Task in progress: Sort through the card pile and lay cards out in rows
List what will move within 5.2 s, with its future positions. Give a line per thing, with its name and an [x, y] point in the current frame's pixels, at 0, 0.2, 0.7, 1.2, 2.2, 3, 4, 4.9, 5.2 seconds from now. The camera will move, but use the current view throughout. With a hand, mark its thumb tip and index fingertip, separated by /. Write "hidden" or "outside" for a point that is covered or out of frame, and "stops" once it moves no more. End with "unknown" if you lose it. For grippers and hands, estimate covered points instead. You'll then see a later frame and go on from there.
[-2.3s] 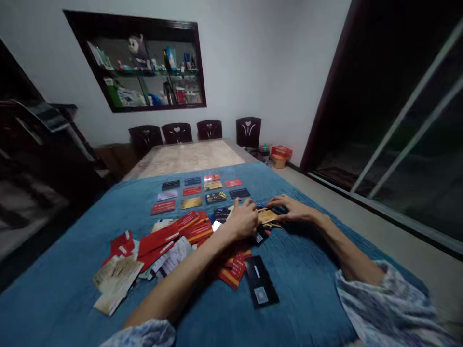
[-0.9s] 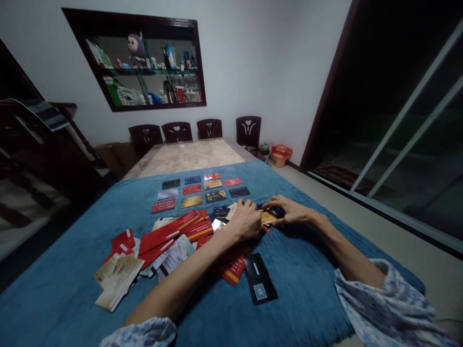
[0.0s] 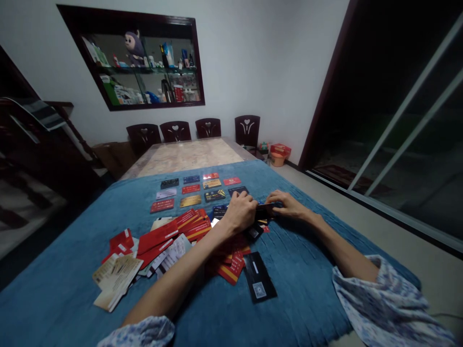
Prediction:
gold card: [263, 210] [261, 204] [260, 197] [261, 201] [255, 203] [254, 202] [243, 200] [218, 184] [215, 181]
left hand: [254, 208]/[253, 211] [250, 204]/[252, 209] [247, 204]/[252, 204] [248, 200]/[254, 194] [240, 206]/[246, 198] [246, 211]/[246, 200] [237, 210]/[237, 203] [210, 194]/[213, 188] [207, 191]/[210, 187]
right hand: [272, 209]/[265, 210] [268, 207]/[265, 208] [267, 195]/[265, 193] [263, 198]/[259, 199] [261, 207]/[252, 197] [259, 209]/[253, 196] [251, 209]/[247, 198] [226, 192]/[226, 187] [223, 189]/[221, 185]

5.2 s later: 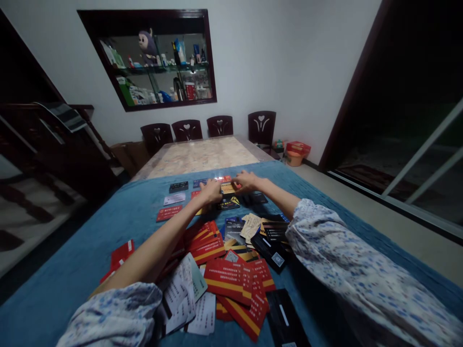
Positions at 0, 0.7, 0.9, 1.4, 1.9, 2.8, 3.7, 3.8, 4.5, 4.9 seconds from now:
black card with gold lettering: [274, 227] [274, 227] [274, 227] [274, 227] [274, 227] [274, 227] [280, 229] [281, 228] [282, 224] [278, 214]
left hand: [218, 196]/[221, 191] [218, 197]/[220, 192] [219, 198]/[221, 193] [222, 201]/[222, 191] [218, 198]/[222, 190] [241, 215]/[244, 210] [272, 242]/[270, 236] [273, 243]/[270, 237] [266, 224]/[263, 230] [258, 217]/[260, 223]
right hand: [236, 194]/[234, 189] [233, 191]/[231, 188] [232, 191]/[231, 190] [232, 191]/[231, 190] [233, 188]/[231, 182] [257, 200]/[257, 201] [287, 237]/[280, 228] [288, 239]/[280, 229] [291, 224]/[282, 224] [291, 214]/[287, 216]

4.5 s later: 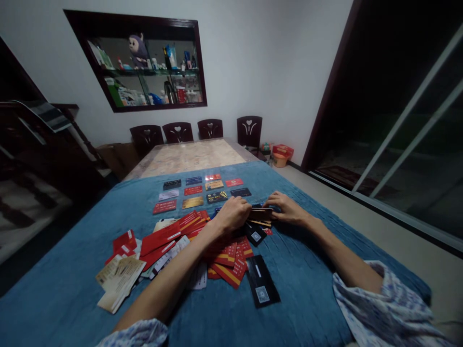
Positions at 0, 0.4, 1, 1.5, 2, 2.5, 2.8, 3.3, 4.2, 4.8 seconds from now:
black card with gold lettering: [260, 209] [257, 202] [261, 201] [260, 205] [256, 208] [255, 205] [255, 205] [254, 206] [251, 209] [237, 207]
left hand: [248, 210]/[246, 216] [243, 206]/[244, 211] [243, 206]/[248, 208] [250, 205]/[256, 202] [245, 208]/[251, 207] [240, 210]/[249, 202] [242, 212]/[248, 201] [242, 214]/[247, 202] [238, 216]/[242, 210] [226, 215]/[229, 209]
right hand: [269, 211]/[262, 212] [268, 202]/[266, 204] [267, 196]/[263, 193] [260, 201]/[257, 200] [259, 204]/[254, 204] [263, 209]/[254, 199] [262, 212]/[253, 198] [261, 213]/[255, 200] [257, 216]/[252, 204] [244, 214]/[239, 203]

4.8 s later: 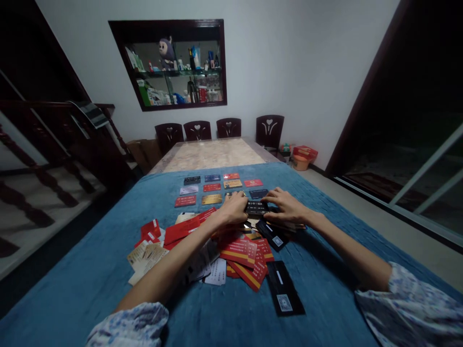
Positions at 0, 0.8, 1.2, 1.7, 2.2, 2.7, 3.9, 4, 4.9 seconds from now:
black card with gold lettering: [256, 207] [222, 198] [209, 194] [198, 189] [194, 182] stops
left hand: [245, 214]/[248, 208] [212, 206]/[215, 200] [201, 203]/[205, 196] [192, 197]/[195, 191] [187, 189]/[190, 185] [185, 186]/[189, 183] [186, 187]/[191, 182] [185, 187]/[190, 181] [184, 201]/[190, 197]
right hand: [264, 215]/[259, 203] [229, 206]/[227, 195] [218, 201]/[217, 193] [206, 195]/[208, 189] [201, 187]/[202, 181] [199, 184]/[200, 180] unknown

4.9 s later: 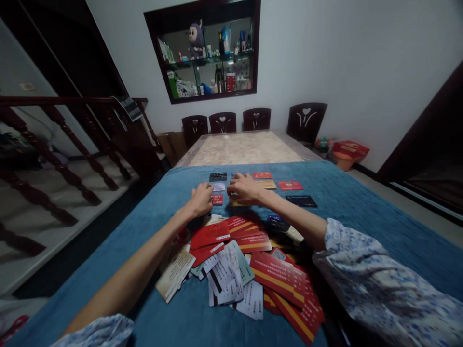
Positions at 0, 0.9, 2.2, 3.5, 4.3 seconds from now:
red card with gold emblem: [213, 231] [213, 231] [220, 226] [217, 214] [219, 216]
left hand: [210, 199]/[216, 194] [202, 224]/[212, 219] [214, 226]/[215, 234] [208, 226]/[216, 209] [209, 227]/[214, 209]
right hand: [232, 197]/[231, 198] [223, 243]/[219, 228] [228, 229]/[233, 232] [233, 217]/[222, 207] [233, 222]/[221, 207]

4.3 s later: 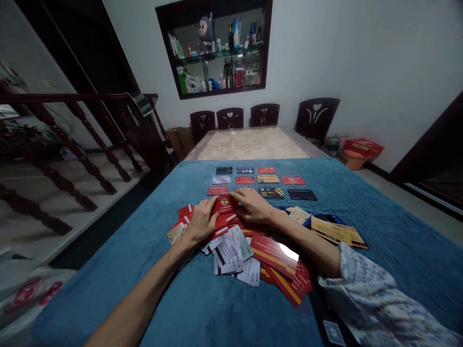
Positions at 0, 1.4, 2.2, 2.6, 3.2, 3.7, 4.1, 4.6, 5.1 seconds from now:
red card with gold emblem: [224, 205] [228, 204] [260, 195] [279, 191] [292, 182] [293, 177] [293, 177] stops
left hand: [215, 213]/[219, 198] [217, 213]/[221, 203] [249, 204]/[253, 194] [266, 197]/[268, 191] [279, 189]/[280, 183] [283, 182]/[282, 179] [284, 182]/[281, 180] [282, 183]/[281, 181] [283, 179]/[281, 178]
right hand: [236, 210]/[226, 197] [240, 212]/[235, 202] [271, 203]/[267, 195] [289, 198]/[284, 191] [301, 189]/[299, 185] [303, 183]/[300, 180] [303, 183]/[299, 181] [302, 182]/[295, 181] [301, 182]/[295, 178]

